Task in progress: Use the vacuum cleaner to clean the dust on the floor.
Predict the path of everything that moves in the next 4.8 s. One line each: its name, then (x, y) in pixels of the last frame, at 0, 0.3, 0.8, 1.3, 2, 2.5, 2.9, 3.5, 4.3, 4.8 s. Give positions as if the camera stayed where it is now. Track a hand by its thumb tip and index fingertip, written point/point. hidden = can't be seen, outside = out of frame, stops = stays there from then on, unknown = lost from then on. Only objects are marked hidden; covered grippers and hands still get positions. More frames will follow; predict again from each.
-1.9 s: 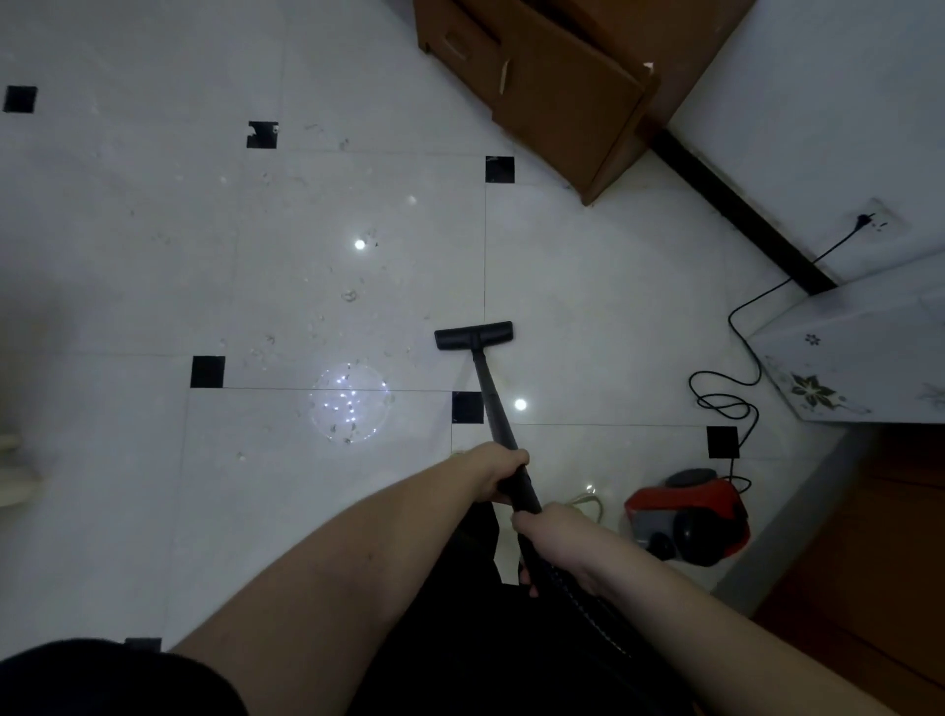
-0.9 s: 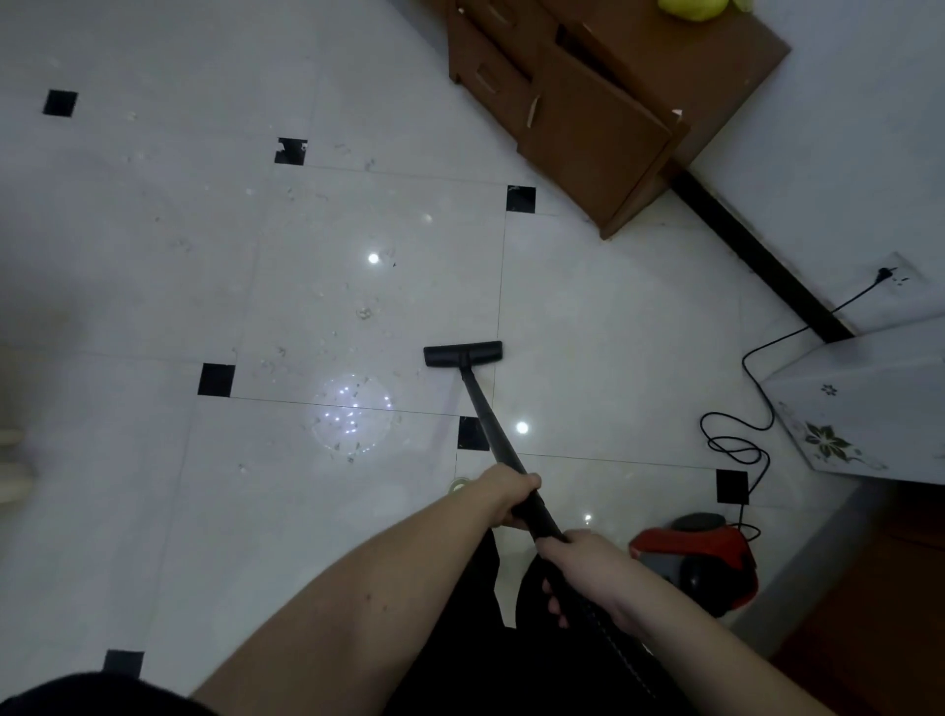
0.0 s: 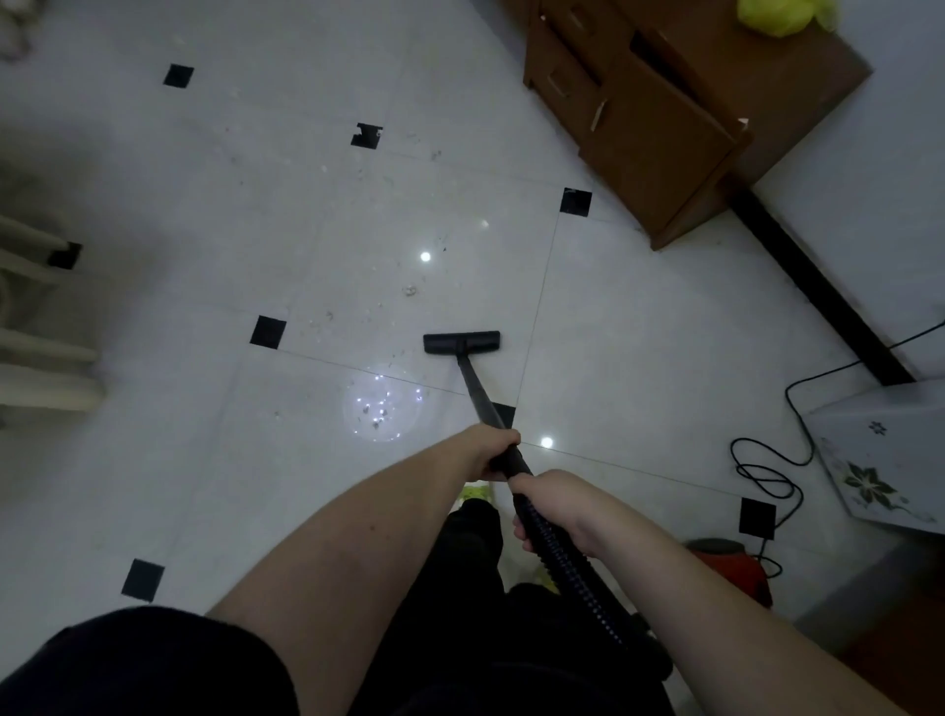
black vacuum wand with floor nozzle: (483, 404) (497, 474) (482, 526) (403, 459) (424, 485) (437, 566) (372, 543) (288, 482) (306, 514) (301, 482)
left hand: (518, 442)/(513, 446) (539, 507)/(534, 512) (541, 548)/(539, 553) (460, 486)/(459, 493) (484, 501)/(484, 512) (509, 572)/(511, 578) (441, 551)/(443, 559) (353, 502)/(356, 509) (373, 541)/(374, 550) (363, 508)/(362, 517)
right hand: (512, 487)/(513, 508) (547, 570)/(550, 597) (558, 625)/(570, 658) (453, 546)/(461, 572) (495, 574)/(502, 591) (533, 653)/(548, 675) (446, 627)/(458, 650) (325, 567)/(345, 575) (344, 620)/(357, 646) (333, 575)/(343, 595)

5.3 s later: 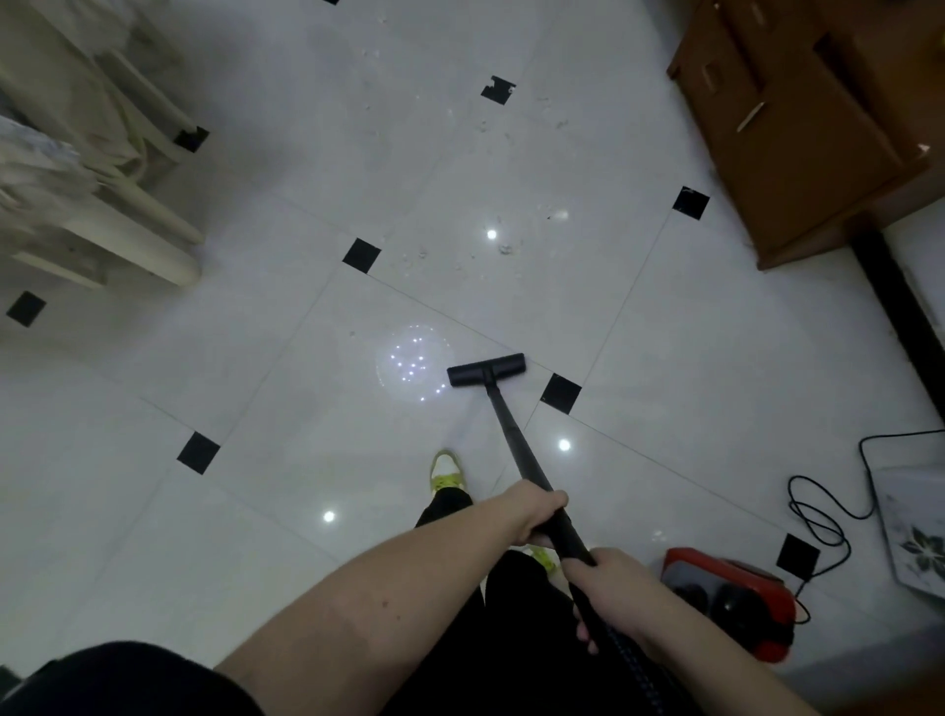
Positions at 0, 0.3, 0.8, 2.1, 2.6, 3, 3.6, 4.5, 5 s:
black vacuum wand with floor nozzle: (515, 440) (505, 422) (387, 385) (472, 386) (470, 360) (381, 262) (350, 221) (338, 338) (247, 259)
left hand: (564, 503)/(561, 509) (545, 478)/(543, 485) (444, 425)/(443, 430) (516, 431)/(511, 439) (512, 409)/(509, 419) (430, 318)/(426, 327) (392, 270)/(387, 280) (398, 388)/(395, 394) (307, 311)/(303, 317)
right hand: (567, 565)/(568, 588) (543, 537)/(547, 559) (436, 468)/(446, 486) (511, 470)/(514, 493) (506, 446)/(511, 463) (409, 330)/(416, 347) (364, 272)/(370, 291) (379, 415)/(382, 440) (256, 320)/(261, 333)

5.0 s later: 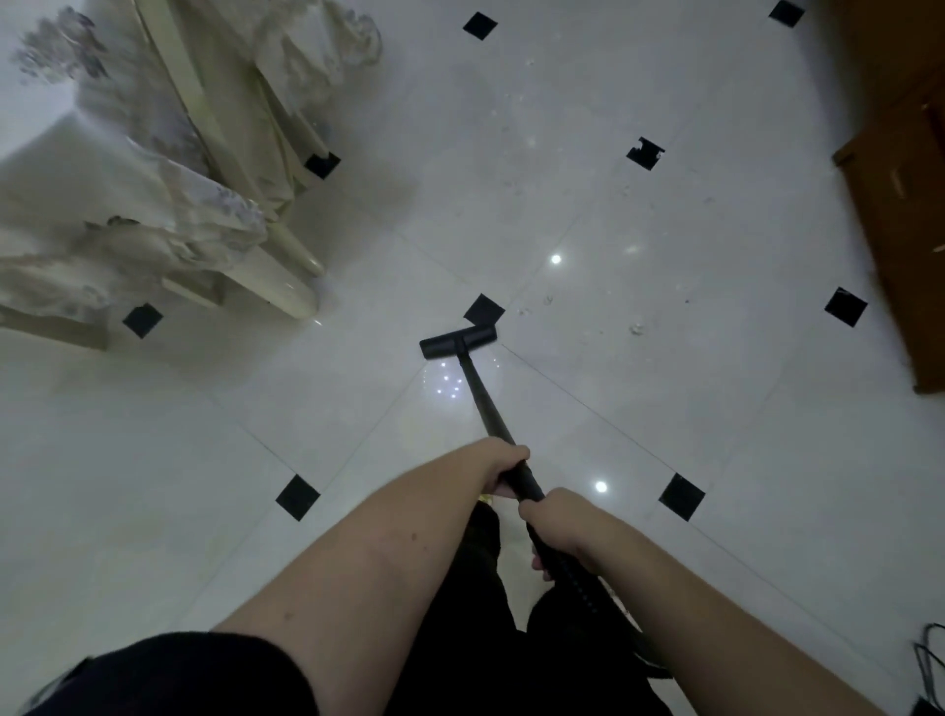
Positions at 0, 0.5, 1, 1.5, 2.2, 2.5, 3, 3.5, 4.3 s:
black vacuum wand with floor nozzle: (486, 404) (453, 389) (441, 366) (577, 449) (740, 526) (733, 451) (771, 338) (760, 387) (800, 421)
left hand: (527, 457)/(524, 466) (516, 445)/(513, 454) (494, 420)/(490, 429) (604, 524)/(602, 534) (722, 593)/(717, 598) (718, 526)/(707, 529) (745, 397)/(723, 398) (726, 451)/(709, 450) (767, 487)/(757, 486)
right hand: (527, 511)/(532, 528) (514, 488)/(521, 511) (487, 457)/(493, 475) (622, 585)/(615, 612) (751, 662)/(734, 690) (735, 565)/(714, 586) (762, 398)/(743, 413) (750, 458)/(742, 472) (817, 511)/(807, 530)

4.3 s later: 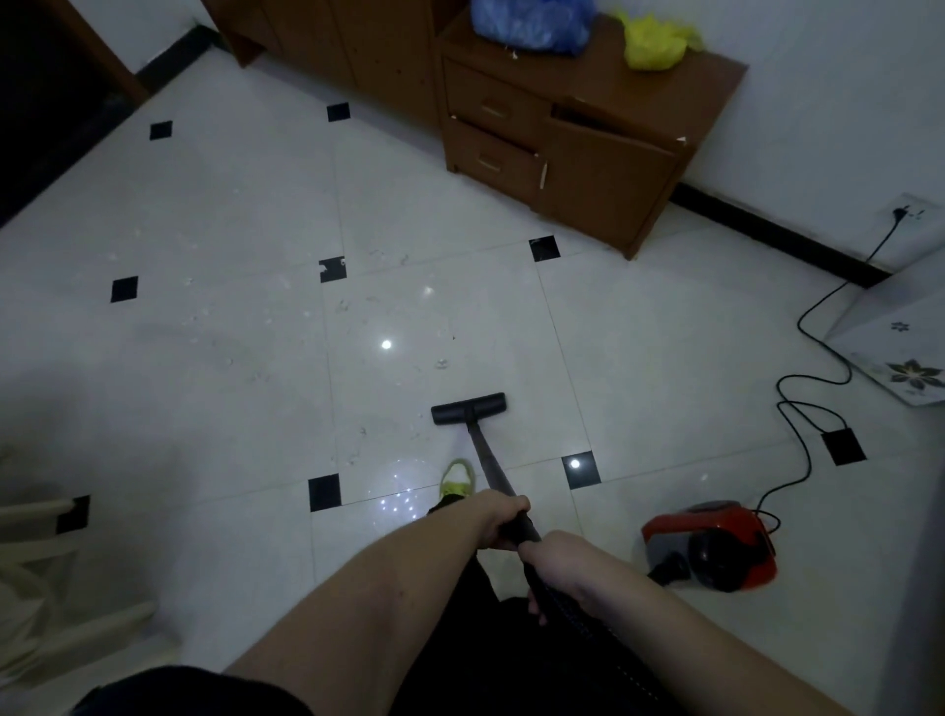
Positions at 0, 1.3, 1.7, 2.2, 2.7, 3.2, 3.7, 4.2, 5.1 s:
black vacuum wand with floor nozzle: (490, 464) (485, 413) (503, 425) (487, 310) (531, 290) (580, 264) (612, 229) (611, 187) (611, 218)
left hand: (531, 510)/(524, 517) (521, 475)/(515, 480) (536, 482)/(531, 486) (511, 367)/(505, 373) (551, 354)/(544, 363) (587, 319)/(577, 326) (617, 275)/(603, 289) (615, 234)/(603, 244) (621, 275)/(603, 288)
right hand: (527, 546)/(527, 575) (516, 500)/(515, 525) (531, 508)/(527, 535) (492, 366)/(486, 383) (536, 342)/(526, 362) (579, 305)/(567, 325) (623, 256)/(613, 268) (613, 211)/(602, 227) (629, 249)/(621, 264)

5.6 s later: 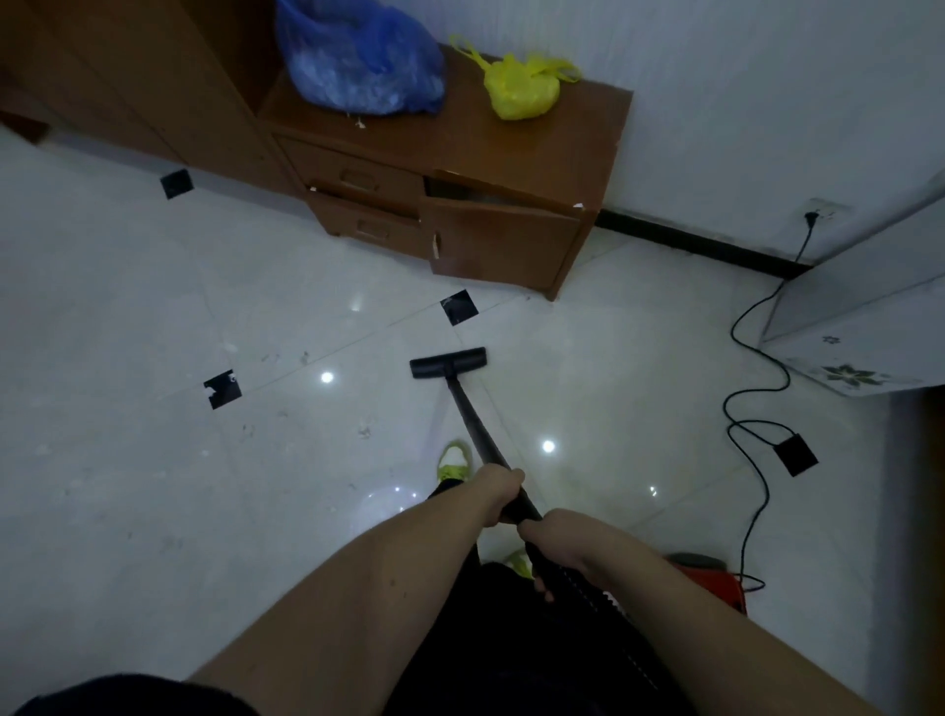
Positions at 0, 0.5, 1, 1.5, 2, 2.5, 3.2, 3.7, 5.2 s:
black vacuum wand with floor nozzle: (477, 428) (432, 338) (437, 350) (489, 475) (435, 540) (353, 500) (327, 493) (389, 530) (318, 653)
left hand: (521, 477)/(512, 487) (469, 383)/(466, 397) (483, 397)/(474, 417) (543, 524)/(541, 536) (515, 565)/(514, 577) (429, 523)/(432, 533) (408, 513)/(410, 519) (465, 548)/(467, 556) (387, 648)/(387, 646)
right hand: (529, 531)/(533, 558) (456, 420)/(457, 436) (465, 435)/(471, 455) (554, 594)/(569, 617) (540, 660)/(555, 675) (429, 596)/(444, 608) (401, 584)/(410, 599) (475, 626)/(490, 641) outside

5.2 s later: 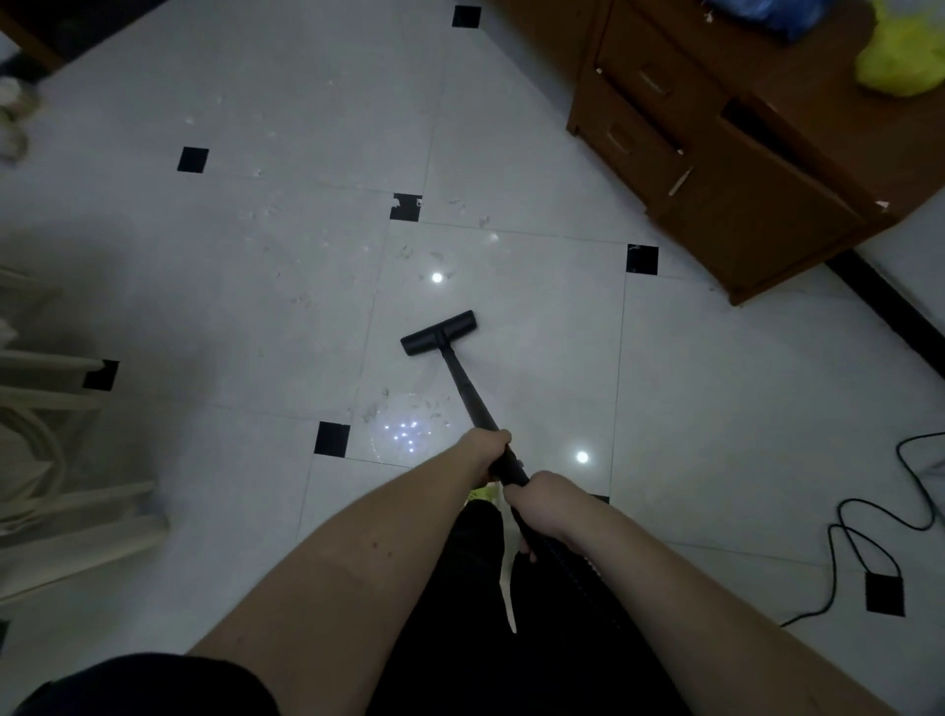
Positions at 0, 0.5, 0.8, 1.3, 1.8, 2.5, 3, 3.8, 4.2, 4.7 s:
black vacuum wand with floor nozzle: (471, 399) (459, 437) (473, 517) (500, 633) (385, 598) (283, 516) (324, 588) (330, 605) (245, 496) (224, 470)
left hand: (508, 441)/(500, 444) (510, 488)/(507, 493) (527, 558)/(525, 564) (561, 661)/(561, 667) (451, 617)/(454, 627) (352, 539)/(350, 549) (394, 623)/(391, 630) (390, 643)/(389, 653) (302, 536)/(299, 549) (296, 518)/(291, 531)
right hand: (513, 492)/(516, 517) (512, 553)/(519, 577) (535, 651)/(543, 681) outside outside (311, 629)/(317, 648) outside outside (238, 617)/(236, 644) (212, 586)/(214, 624)

